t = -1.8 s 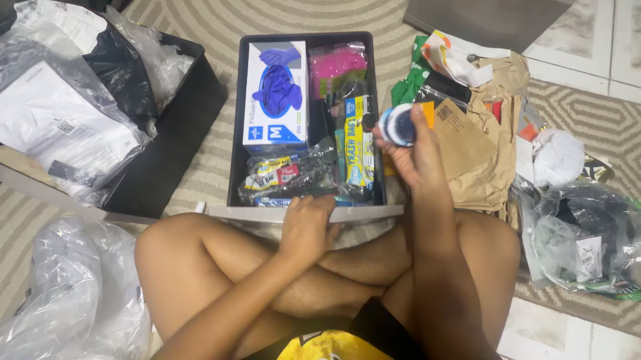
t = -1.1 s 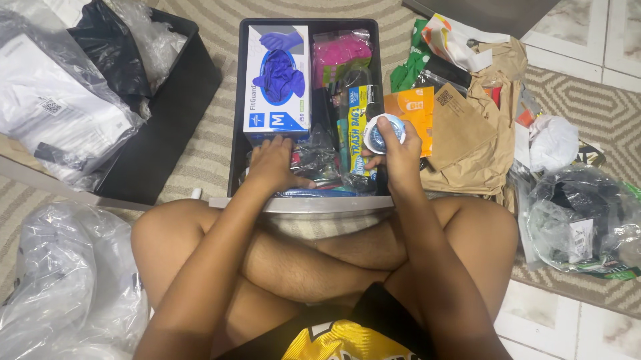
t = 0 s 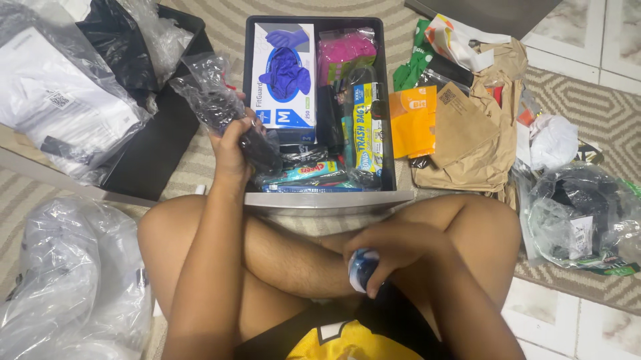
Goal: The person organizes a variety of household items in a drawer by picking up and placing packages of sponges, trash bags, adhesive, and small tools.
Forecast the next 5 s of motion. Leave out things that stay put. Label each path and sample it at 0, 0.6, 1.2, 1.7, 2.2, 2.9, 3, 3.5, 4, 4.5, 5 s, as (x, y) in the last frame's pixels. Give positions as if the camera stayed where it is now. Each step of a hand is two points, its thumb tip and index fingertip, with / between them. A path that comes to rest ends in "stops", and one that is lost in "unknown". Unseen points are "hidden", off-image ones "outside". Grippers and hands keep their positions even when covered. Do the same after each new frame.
round blue and white container: (364, 270) (374, 267) (383, 262) stops
clear ice bag package: (228, 113) (308, 148) (294, 147) stops
full pack of pink sponges: (347, 52) (347, 52) (347, 52) (356, 54) outside (297, 34) (297, 34) (304, 27) stops
black trash bag roll with yellow label: (366, 127) (366, 127) (366, 127) (366, 127) (366, 127) (366, 127) (366, 127) (367, 123) (375, 130) (470, 115) (500, 139)
left hand: (246, 123)/(239, 95) (304, 164)/(299, 124) (338, 110)/(336, 92) (342, 77)/(336, 41) (334, 10)/outside (285, 29)/(265, 38) (286, 33)/(264, 27) (372, 93)/(361, 62) (380, 102)/(360, 96) (467, 78)/(468, 37) (355, 99)/(350, 86)
right hand: (378, 297)/(358, 273) (383, 282)/(360, 263) (386, 136)/(381, 128) (350, 166)/(358, 148) (348, 167)/(352, 161) (357, 184)/(361, 166) (358, 169)/(363, 165) (354, 177)/(363, 170) (393, 134)/(395, 134) (405, 131)/(417, 118) (514, 141)/(489, 127)

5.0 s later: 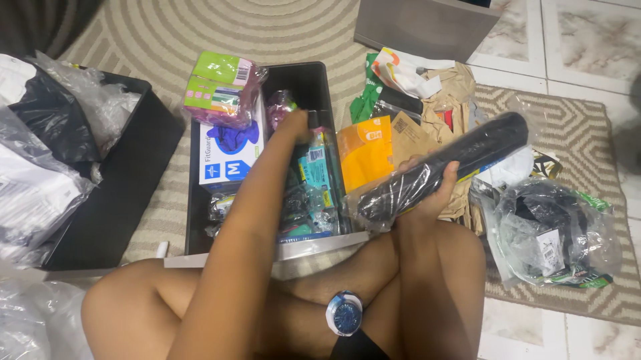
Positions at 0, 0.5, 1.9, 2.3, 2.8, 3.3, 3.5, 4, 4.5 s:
black trash bag roll with yellow label: (443, 168) (434, 162) (351, 186) stops
single pink sponge: hidden (318, 136) (376, 162) (382, 167) (389, 177) (529, 218) (515, 225) (560, 222) (404, 162)
small copper-brown strip: hidden hidden (308, 137) (311, 136) (403, 118) (564, 203) (535, 206) (536, 233) (536, 233)
left hand: (310, 133)/(304, 121) (321, 149)/(306, 130) (365, 180)/(381, 142) (313, 136)/(305, 134) (370, 141)/(370, 129) (479, 222)/(483, 209) (479, 237)/(494, 213) (476, 235)/(500, 221) (301, 127)/(308, 112)
right hand: (456, 168)/(431, 156) (445, 161)/(421, 150) (399, 154)/(395, 135) (388, 156)/(387, 150) (390, 175)/(396, 134) (520, 213)/(537, 195) (507, 235)/(514, 226) (537, 223)/(552, 209) (410, 154)/(418, 136)

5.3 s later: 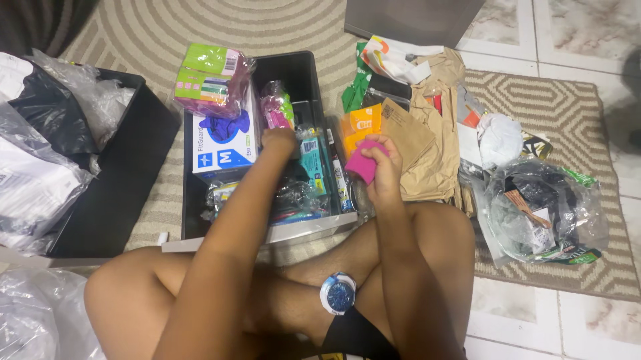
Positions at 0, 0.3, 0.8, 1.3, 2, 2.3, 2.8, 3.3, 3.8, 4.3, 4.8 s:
full pack of pink sponges: (212, 79) (212, 79) (212, 79) (212, 79) (212, 79) (208, 79) (280, 72) (287, 100) (290, 89) (299, 110) (299, 110)
single pink sponge: (366, 160) (364, 163) (363, 161) (358, 162) (331, 171) (308, 200) stops
teal Cheers package: (311, 166) (311, 166) (301, 176) (286, 198) (280, 176) stops
left hand: (296, 156)/(285, 140) (317, 136)/(306, 126) (310, 143)/(301, 151) (263, 212)/(280, 204) (278, 213)/(290, 166) (227, 99)/(198, 74) (278, 76)/(266, 75) (280, 101)/(290, 70) (269, 65)/(249, 56) (280, 110)/(276, 100) (280, 114)/(274, 103)
right hand: (366, 151)/(371, 138) (363, 153)/(367, 141) (363, 151)/(368, 138) (358, 151)/(362, 139) (329, 168)/(329, 139) (301, 190)/(298, 179) stops

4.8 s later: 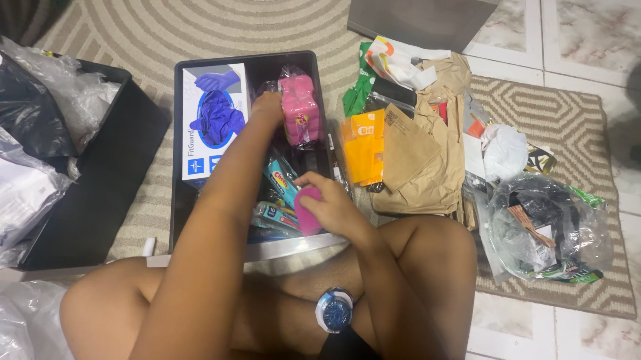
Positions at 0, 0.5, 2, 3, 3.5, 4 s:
full pack of pink sponges: (301, 107) (317, 69) (284, 42) (278, 93) (289, 92) (296, 93)
opened pink and green sponge packet: hidden (264, 94) (195, 104) stops
left hand: (279, 108)/(273, 95) (261, 67)/(250, 59) (248, 22)/(246, 17) (299, 120)/(282, 105) (281, 99)/(274, 78) (299, 109)/(280, 73)

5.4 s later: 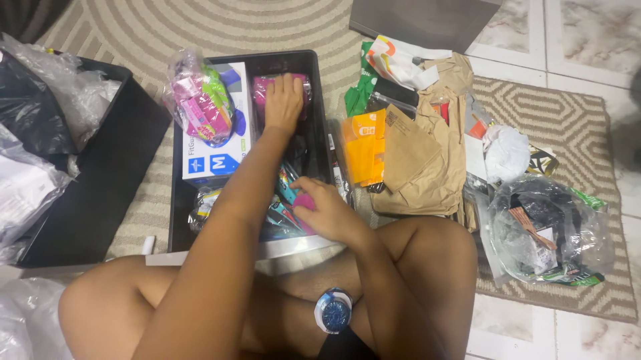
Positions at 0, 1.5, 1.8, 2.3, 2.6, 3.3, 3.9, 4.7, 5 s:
full pack of pink sponges: (281, 93) (292, 109) stops
single pink sponge: (306, 211) (308, 206) (322, 196) (347, 183) (339, 210) (312, 276) (322, 203) (286, 207) (285, 213)
opened pink and green sponge packet: (200, 99) (297, 75) (294, 77) (286, 101) (277, 202) (228, 272) (257, 257) (222, 251) (206, 269)
left hand: (293, 94)/(293, 86) (276, 91)/(284, 65) (294, 106)/(276, 54) (265, 71)/(267, 51) (259, 177)/(261, 154) (226, 204)/(211, 165) (254, 207)/(286, 187) (230, 199)/(238, 161) (238, 218)/(241, 160)
right hand: (298, 209)/(294, 187) (300, 205)/(296, 183) (317, 192)/(312, 166) (341, 176)/(340, 154) (321, 189)/(333, 155) (319, 276)/(300, 236) (337, 195)/(349, 162) (289, 218)/(294, 182) (292, 216)/(292, 189)

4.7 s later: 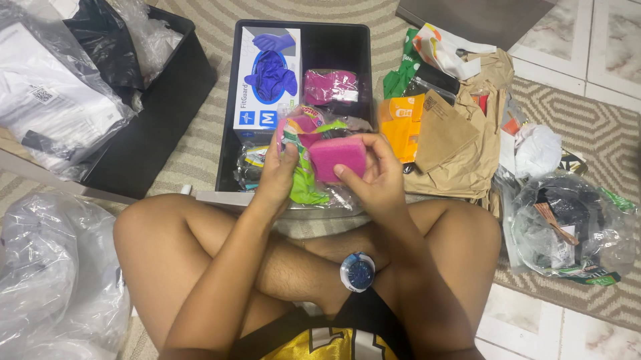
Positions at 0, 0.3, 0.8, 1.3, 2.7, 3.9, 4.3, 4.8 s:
single pink sponge: (339, 159) (342, 160) (342, 157) (368, 140) (340, 167) hidden hidden hidden
opened pink and green sponge packet: (309, 165) (310, 166) (311, 166) (318, 168) (324, 182) (327, 182) (332, 185) (320, 163)
left hand: (292, 142)/(296, 114) (303, 156)/(303, 112) (287, 146)/(310, 116) (287, 145)/(317, 132) (314, 153)/(322, 130) (311, 145)/(327, 135) (318, 180)/(331, 137) (312, 135)/(310, 127)
right hand: (340, 169)/(349, 137) (350, 162)/(352, 139) (349, 165)/(355, 140) (381, 150)/(384, 137) (338, 177)/(329, 169) (340, 177)/(336, 169) (343, 164)/(356, 155) (302, 223)/(324, 133)

